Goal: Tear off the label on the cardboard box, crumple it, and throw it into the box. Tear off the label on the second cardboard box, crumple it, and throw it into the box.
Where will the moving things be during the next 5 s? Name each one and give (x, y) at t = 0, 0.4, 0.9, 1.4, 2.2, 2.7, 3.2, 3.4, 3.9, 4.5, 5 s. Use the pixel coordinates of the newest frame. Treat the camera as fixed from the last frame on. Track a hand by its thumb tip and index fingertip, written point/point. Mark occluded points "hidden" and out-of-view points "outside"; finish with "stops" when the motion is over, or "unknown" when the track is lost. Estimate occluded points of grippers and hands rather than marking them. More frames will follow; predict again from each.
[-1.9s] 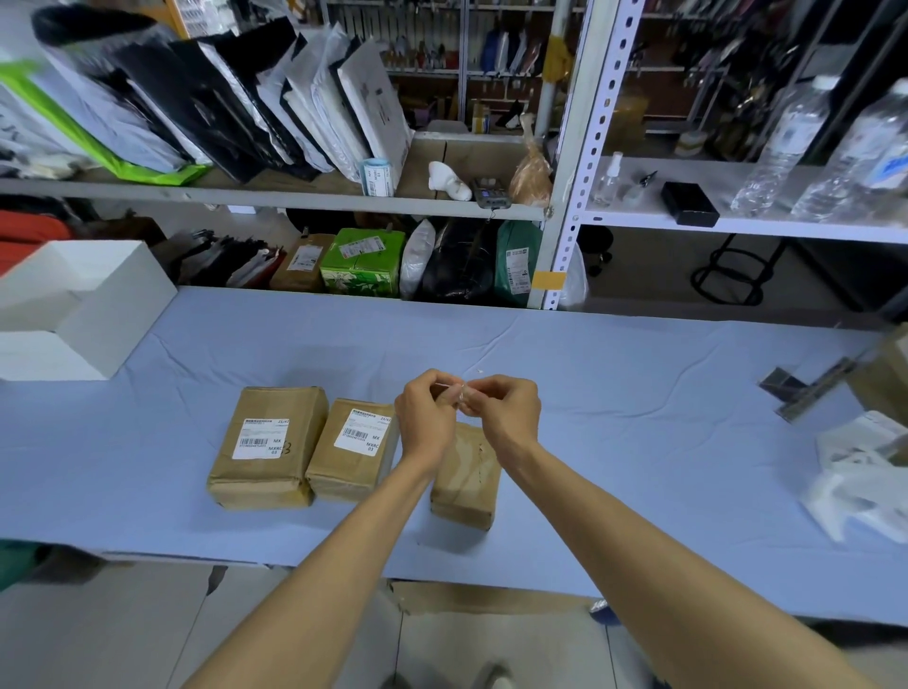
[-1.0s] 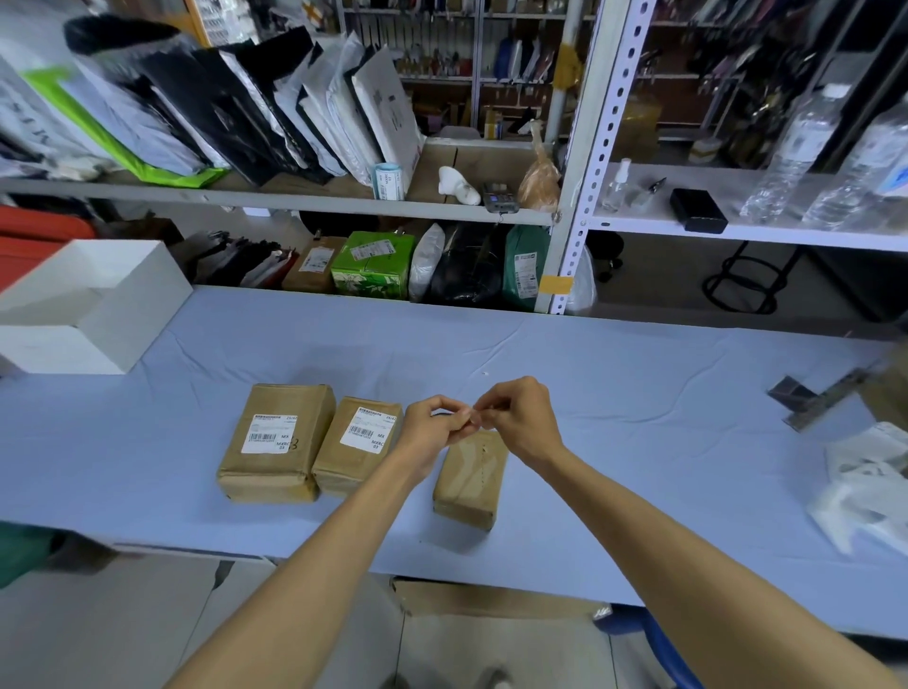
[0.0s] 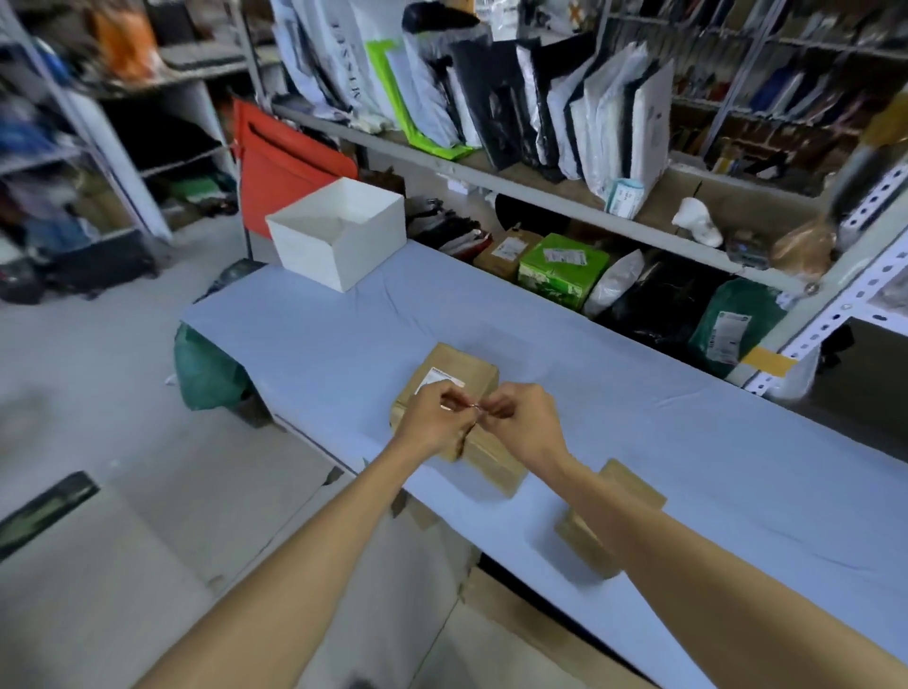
crumpled white label: (478, 406) (346, 347) (308, 257) (293, 201) hidden hidden hidden hidden hidden hidden hidden
left hand: (477, 413)/(473, 405) (348, 351)/(344, 346) (306, 261)/(306, 260) (298, 205)/(299, 200) (295, 179)/(303, 168) (309, 185)/(315, 174) (411, 239)/(422, 229) (458, 261)/(471, 254) (529, 342)/(541, 335) (519, 358)/(533, 350) (528, 385)/(538, 378)
right hand: (484, 420)/(483, 415) (347, 350)/(350, 349) (307, 258)/(307, 257) (303, 213)/(304, 201) (326, 193)/(324, 187) (330, 198)/(337, 185) (427, 238)/(441, 227) (486, 272)/(503, 260) (575, 364)/(592, 354) (561, 370)/(578, 359) (576, 397)/(591, 384)

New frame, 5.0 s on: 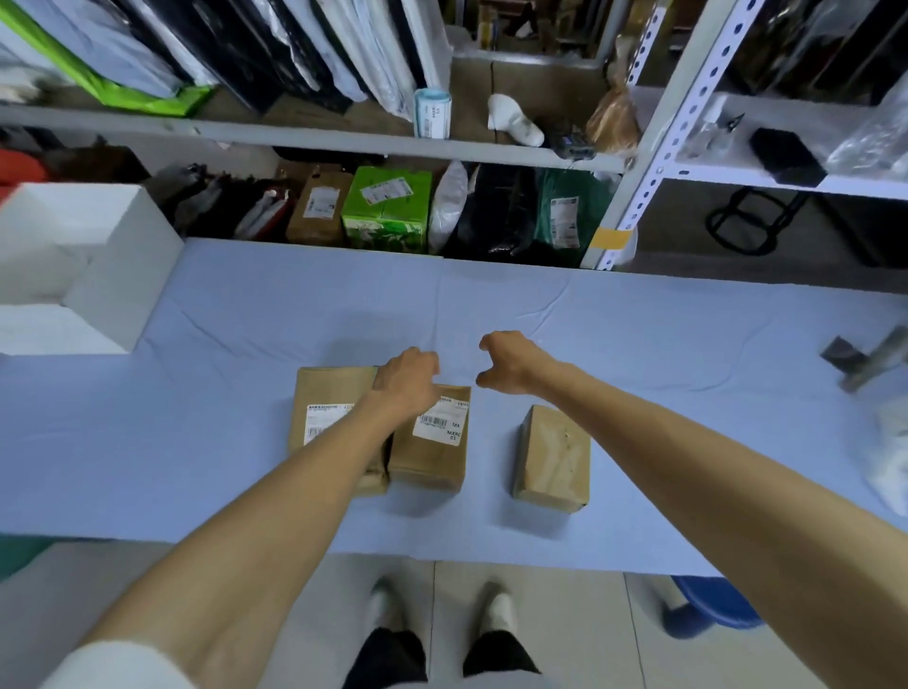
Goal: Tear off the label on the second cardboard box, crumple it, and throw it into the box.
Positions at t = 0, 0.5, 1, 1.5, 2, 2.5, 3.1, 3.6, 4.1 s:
medium cardboard box: (431, 439) (431, 439) (445, 444) (464, 439) stops
white barcode shipping label: (441, 420) (441, 420) (453, 428) (473, 424) stops
left hand: (430, 384)/(435, 368) (418, 409)/(423, 394) (438, 456)/(431, 400) (455, 459)/(453, 401) (451, 446)/(449, 402) (449, 447)/(451, 395) stops
right hand: (484, 375)/(490, 349) (475, 412)/(481, 375) (465, 469)/(476, 410) (476, 482)/(494, 393) (471, 477)/(499, 389) (471, 480)/(499, 386) (472, 479)/(500, 386) (470, 478)/(500, 387) (476, 484)/(500, 408)

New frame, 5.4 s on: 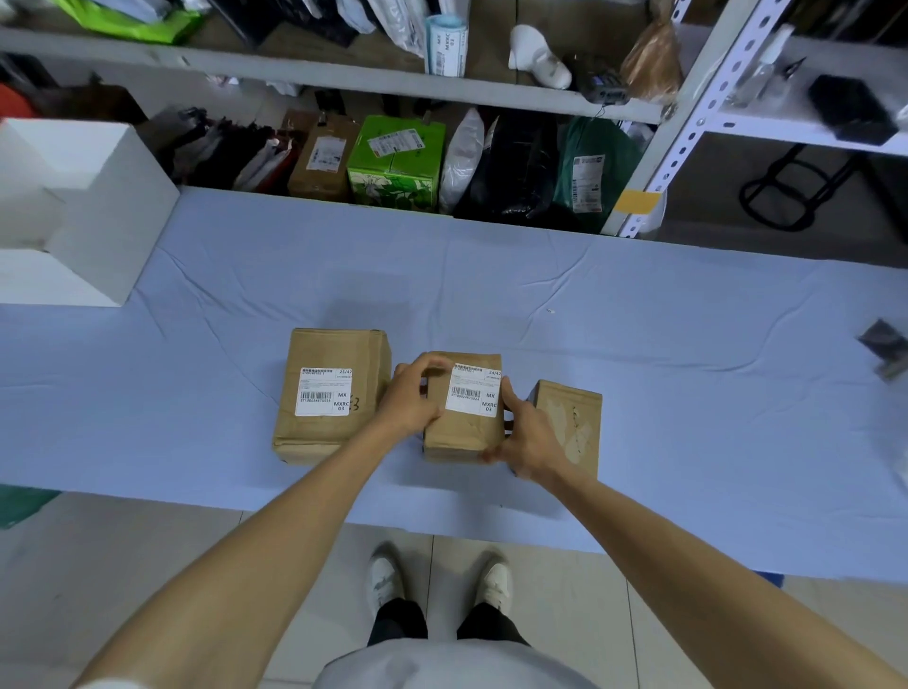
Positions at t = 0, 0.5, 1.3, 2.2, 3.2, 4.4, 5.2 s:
left hand: (436, 413)/(452, 372) (449, 370)/(453, 357) (443, 360)/(445, 367) (446, 365)/(448, 364) (440, 366)/(450, 373) (445, 377)/(454, 363) (444, 380)/(454, 365)
right hand: (483, 444)/(495, 386) (481, 452)/(504, 377) (483, 467)/(501, 377) (481, 468)/(498, 378) (482, 467)/(497, 378) (482, 463)/(500, 377) (483, 451)/(499, 377)

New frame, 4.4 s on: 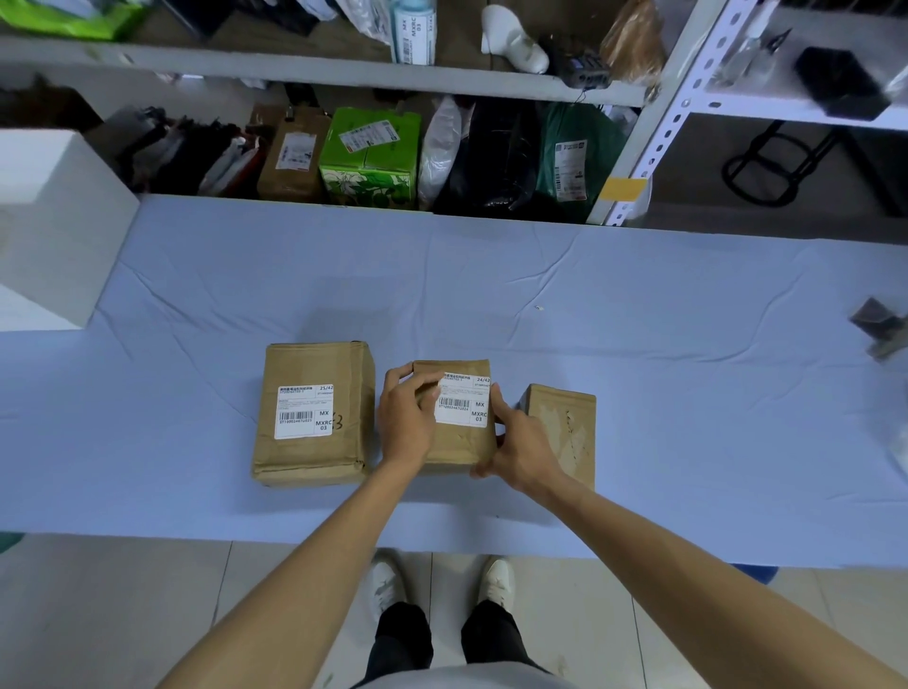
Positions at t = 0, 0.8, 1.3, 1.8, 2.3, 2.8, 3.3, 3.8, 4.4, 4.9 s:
left hand: (431, 388)/(441, 372) (431, 391)/(440, 374) (435, 387)/(442, 372) (445, 372)/(440, 372) (438, 369)/(438, 379) (440, 417)/(428, 368) (441, 417)/(433, 376) (443, 395)/(440, 372) (443, 376)/(444, 373) (438, 371)/(439, 373)
right hand: (475, 476)/(489, 384) (475, 463)/(488, 384) (473, 477)/(490, 383) (474, 478)/(490, 383) (474, 478)/(490, 382) (474, 454)/(483, 384) (476, 455)/(477, 406) (477, 461)/(479, 399) (473, 468)/(478, 392) (475, 466)/(479, 387)

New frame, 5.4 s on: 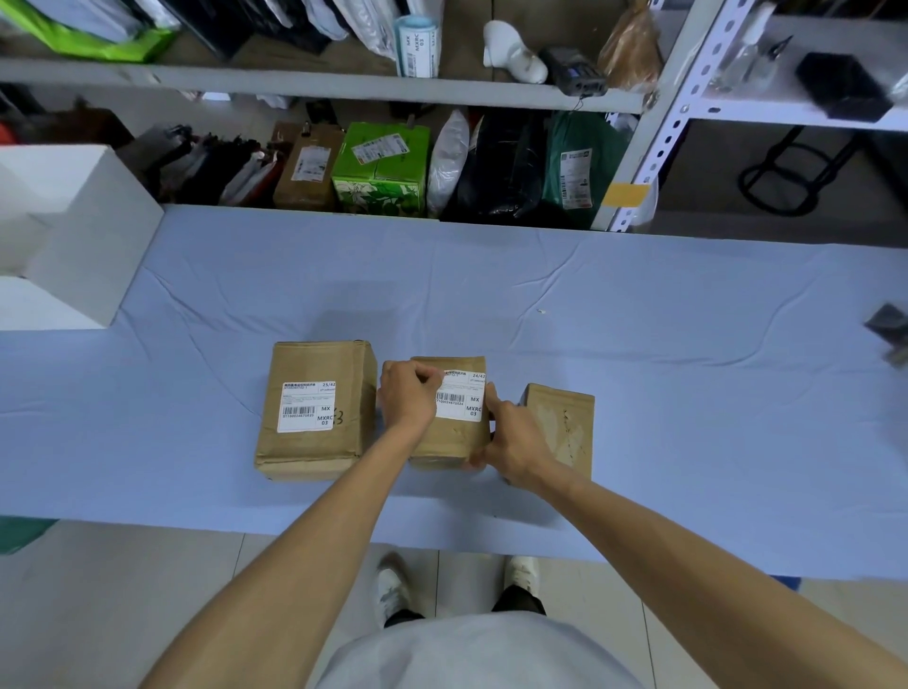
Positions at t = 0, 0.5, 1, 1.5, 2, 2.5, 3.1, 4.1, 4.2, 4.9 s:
right hand: (466, 458)/(476, 387) (469, 464)/(475, 391) (468, 458)/(480, 387) (469, 458)/(478, 389) (468, 467)/(476, 395) (469, 468)/(476, 396) (466, 467)/(477, 393) (472, 458)/(474, 405) (478, 441)/(474, 409) (470, 459)/(479, 396)

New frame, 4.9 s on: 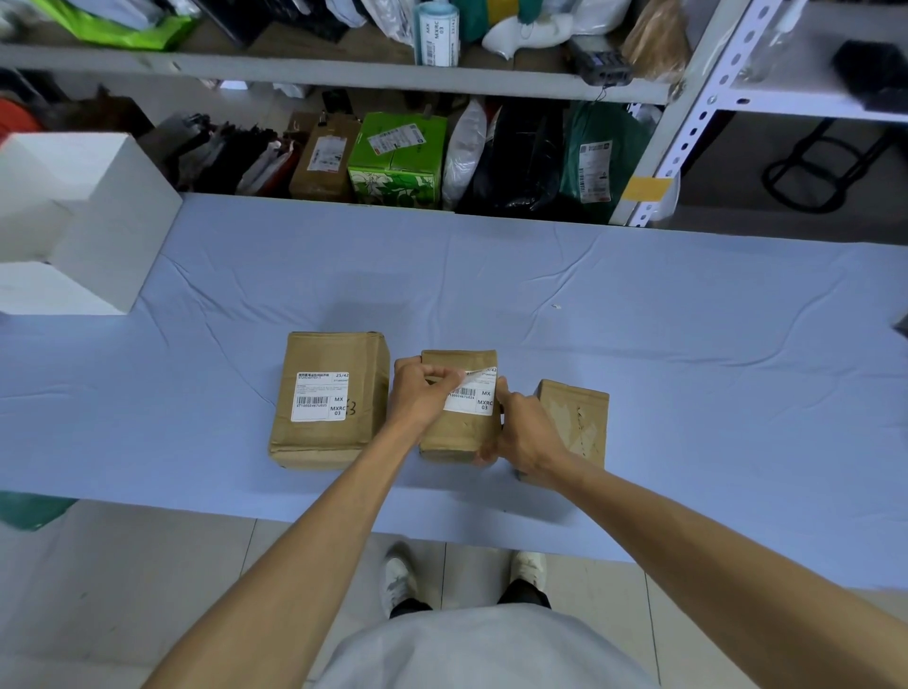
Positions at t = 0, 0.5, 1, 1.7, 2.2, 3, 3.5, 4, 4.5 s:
right hand: (481, 454)/(492, 390) (480, 447)/(493, 402) (477, 450)/(492, 397) (479, 451)/(493, 391) (484, 458)/(500, 376) (482, 454)/(490, 399) (476, 446)/(499, 367) stops

